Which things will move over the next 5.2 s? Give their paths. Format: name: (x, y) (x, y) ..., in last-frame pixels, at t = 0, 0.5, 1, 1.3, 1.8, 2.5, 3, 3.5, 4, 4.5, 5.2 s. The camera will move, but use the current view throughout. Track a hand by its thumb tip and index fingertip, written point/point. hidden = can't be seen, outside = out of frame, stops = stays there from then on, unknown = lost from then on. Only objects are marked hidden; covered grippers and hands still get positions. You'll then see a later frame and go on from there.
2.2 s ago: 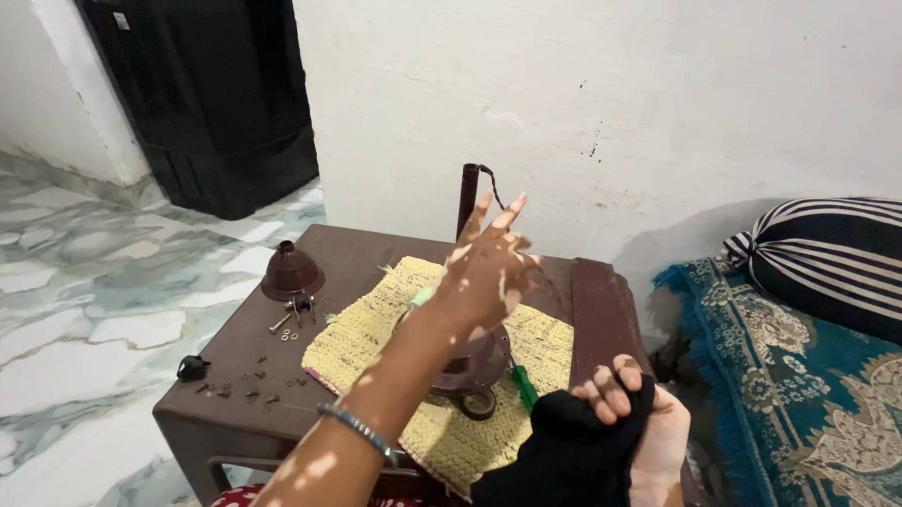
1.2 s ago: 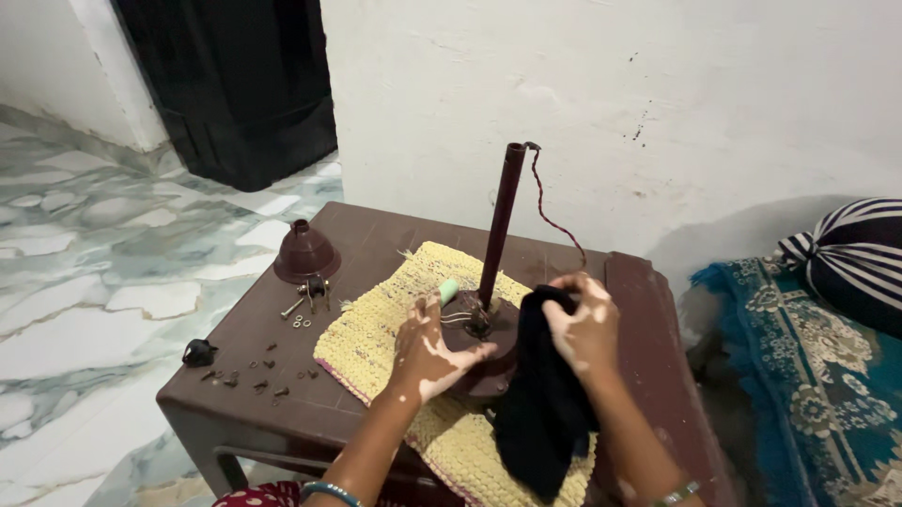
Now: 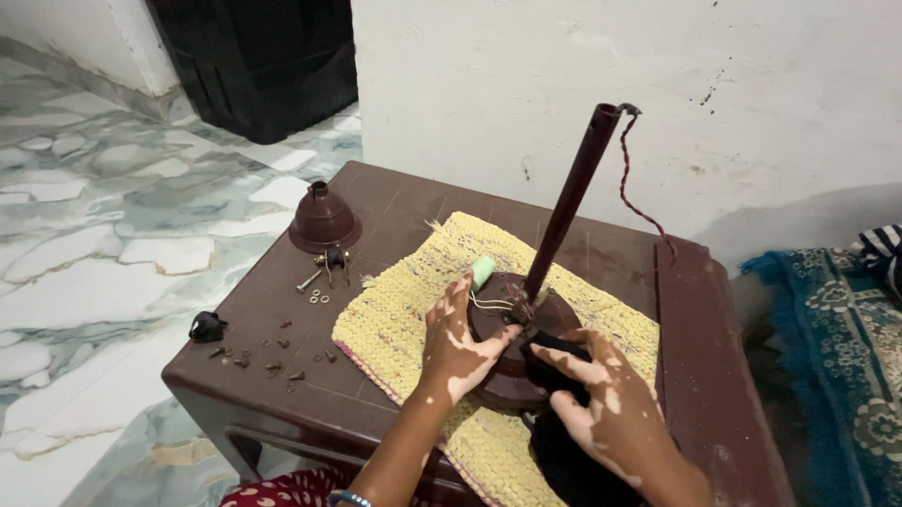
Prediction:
black cloth: (564, 437) (581, 412) (566, 435) (565, 433) (588, 409) (583, 449) (591, 439) (601, 391) (595, 401) (667, 447) (643, 437)
left hand: (515, 330)/(466, 270) (516, 332)/(478, 276) (515, 331)/(480, 287) (516, 332)/(482, 284) (517, 330)/(484, 282) (517, 331)/(484, 283) (518, 332)/(483, 284) (517, 331)/(484, 284) (517, 327)/(479, 283) (519, 327)/(481, 283) (528, 344)/(472, 304)
right hand: (556, 398)/(535, 344) (559, 323)/(545, 287) (547, 367)/(539, 318) (561, 385)/(538, 336) (569, 326)/(560, 292) (597, 409)/(559, 369) (599, 370)/(568, 347) (585, 313)/(555, 291) (584, 326)/(562, 296) (590, 403)/(574, 376) (642, 378)/(658, 330)

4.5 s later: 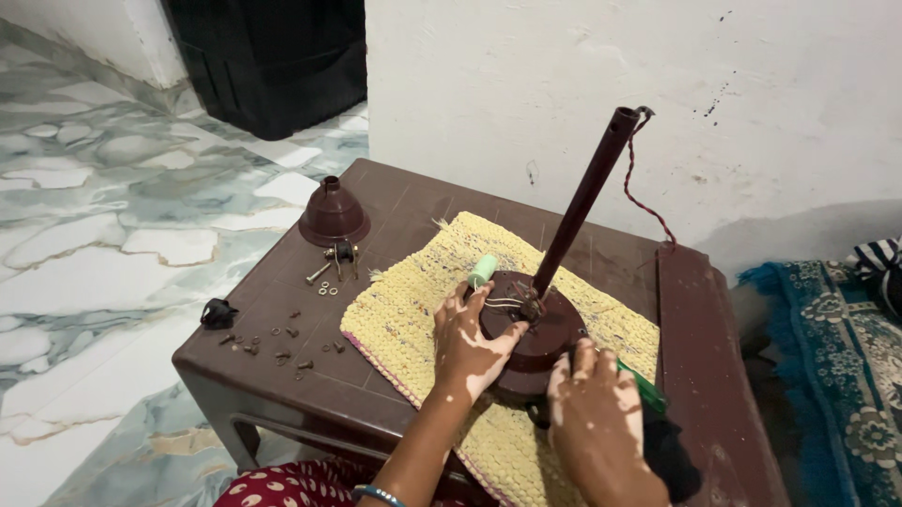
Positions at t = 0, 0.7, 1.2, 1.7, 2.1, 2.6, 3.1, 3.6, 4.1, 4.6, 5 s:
black cloth: (662, 451) (641, 438) (606, 428) (604, 434) (598, 444) (601, 445) (570, 417) (601, 414) (575, 405) (614, 396) (605, 436)
left hand: (522, 329)/(486, 285) (532, 345)/(478, 305) (542, 367)/(450, 292) (531, 416)/(501, 289) (534, 418)/(499, 294) (540, 416)/(497, 293) (545, 410)/(495, 287) (553, 413)/(492, 291) (553, 403)/(491, 287) (517, 412)/(495, 291) (518, 415)/(493, 292)
right hand: (590, 405)/(573, 380) (643, 381)/(659, 335) (586, 368)/(596, 319) (584, 378)/(591, 325) (582, 392)/(586, 330) (581, 393)/(587, 343) (567, 435)/(561, 368) (599, 361)/(598, 324) (578, 417)/(566, 369) (601, 339)/(606, 295) (585, 377)/(587, 340)

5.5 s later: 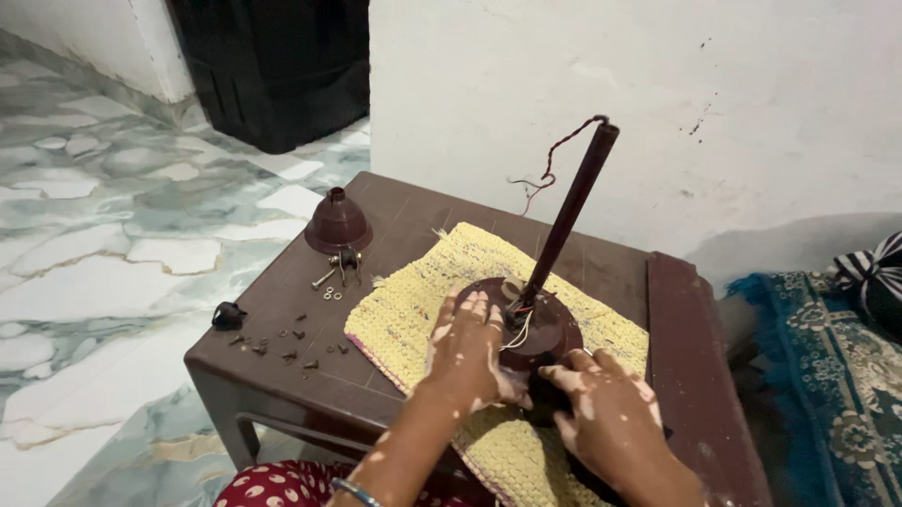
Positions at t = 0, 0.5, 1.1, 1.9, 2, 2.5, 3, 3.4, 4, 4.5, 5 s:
black cloth: (552, 406) (586, 450) (593, 407) (628, 419) (555, 431) (573, 413) (549, 415) (627, 417) (595, 437) (637, 440) (598, 442)
left hand: (529, 405)/(492, 350) (463, 299)/(460, 326) (449, 310)/(445, 317) (456, 313)/(449, 323) (455, 314)/(446, 322) (456, 321)/(456, 328) (456, 332)/(455, 331) (460, 333)/(466, 336) (463, 335)/(464, 340) (460, 331)/(466, 334) (475, 347)/(468, 357)
right hand: (558, 421)/(543, 367) (574, 402)/(569, 350) (571, 351)/(561, 293) (535, 394)/(518, 340) (547, 389)/(524, 341) (573, 350)/(552, 315) (548, 392)/(534, 341) (531, 397)/(507, 341) (586, 381)/(567, 321) (559, 411)/(553, 371) (608, 376)/(576, 347)

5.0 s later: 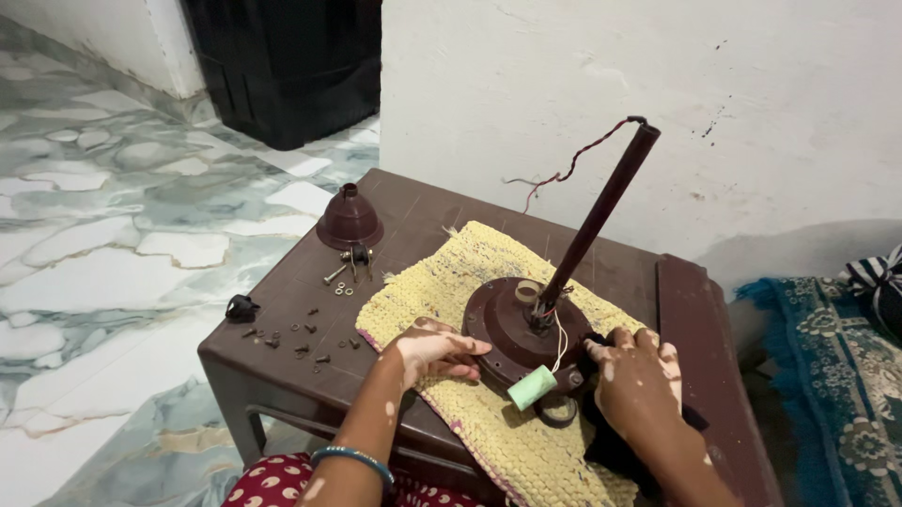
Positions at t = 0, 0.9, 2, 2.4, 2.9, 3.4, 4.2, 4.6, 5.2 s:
black cloth: (609, 442) (662, 443) (576, 443) (597, 427) (620, 419) (590, 403) (628, 433) (596, 411) (571, 462)
left hand: (488, 345)/(480, 355) (476, 325)/(475, 338) (481, 325)/(472, 340) (476, 329)/(482, 333) (482, 330)/(475, 346) (475, 332)/(480, 341) (472, 320)/(469, 332) stops
right hand: (620, 377)/(588, 348) (587, 409)/(572, 380) (572, 378)/(534, 337) (598, 352)/(567, 326) (534, 369)/(513, 338) (494, 336)/(480, 311) (541, 388)/(501, 351) (495, 373)/(478, 334) (583, 412)/(537, 373)

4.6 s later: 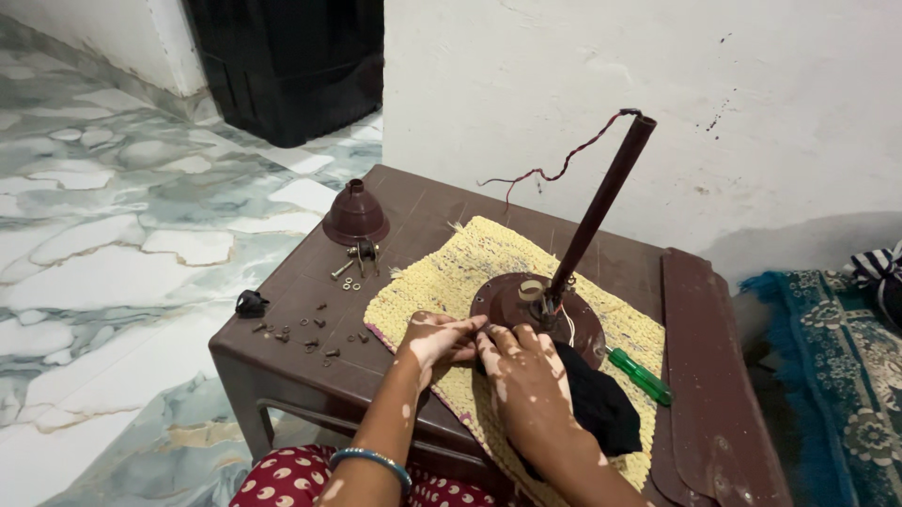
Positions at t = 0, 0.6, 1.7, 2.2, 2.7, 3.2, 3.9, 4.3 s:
black cloth: (600, 406) (576, 456) (507, 394) (570, 406) (513, 432) (515, 439) (605, 456) (606, 460)
left hand: (480, 322)/(474, 330) (480, 317)/(474, 332) (442, 293)/(462, 328) (460, 315)/(473, 327) (464, 316)/(476, 324) (480, 326)/(483, 331) (474, 313)/(470, 324) (506, 357)/(488, 368)
right hand: (500, 369)/(483, 331) (588, 407)/(542, 369) (472, 312)/(472, 303) (480, 363)/(474, 333) (496, 363)/(489, 319) (501, 379)/(492, 333) (602, 395)/(565, 367) (606, 399)/(568, 366)

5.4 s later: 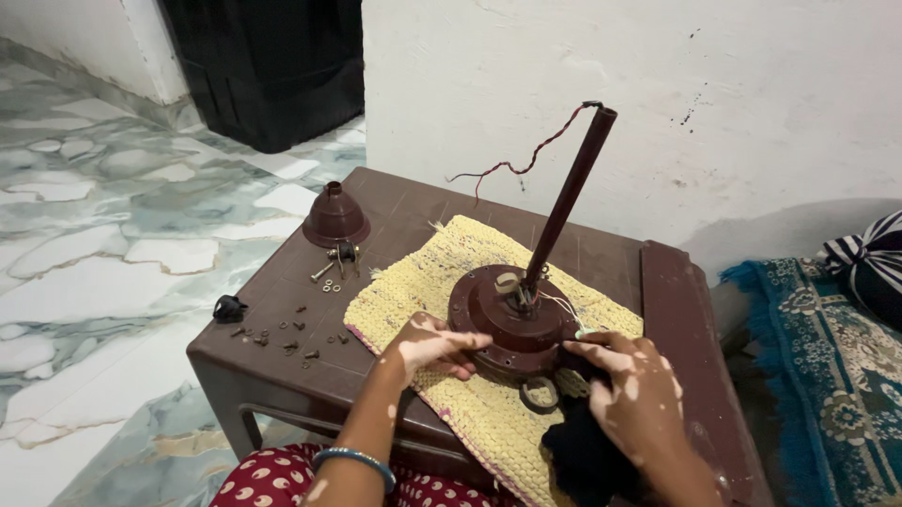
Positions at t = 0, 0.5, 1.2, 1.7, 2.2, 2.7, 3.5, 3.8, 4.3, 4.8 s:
black cloth: (589, 448) (585, 451) (552, 459) (562, 458) (598, 436) (571, 456) (607, 368) (624, 390) (637, 385) (620, 402)
left hand: (482, 340)/(469, 352) (467, 316)/(455, 329) (468, 323)/(453, 337) (462, 308)/(447, 322) (459, 308)/(452, 316) (464, 334)/(448, 319) (462, 321)/(448, 323) (457, 319)/(448, 325) (467, 328)/(451, 337) (466, 327)/(455, 344)
right hand: (604, 384)/(571, 345) (596, 394)/(561, 358) (566, 408)/(534, 354) (574, 403)/(537, 355) (606, 366)/(577, 329) (567, 394)/(519, 354) (595, 310)/(569, 285) (609, 334)/(584, 305) (632, 329)/(617, 301) (634, 334)/(609, 317)

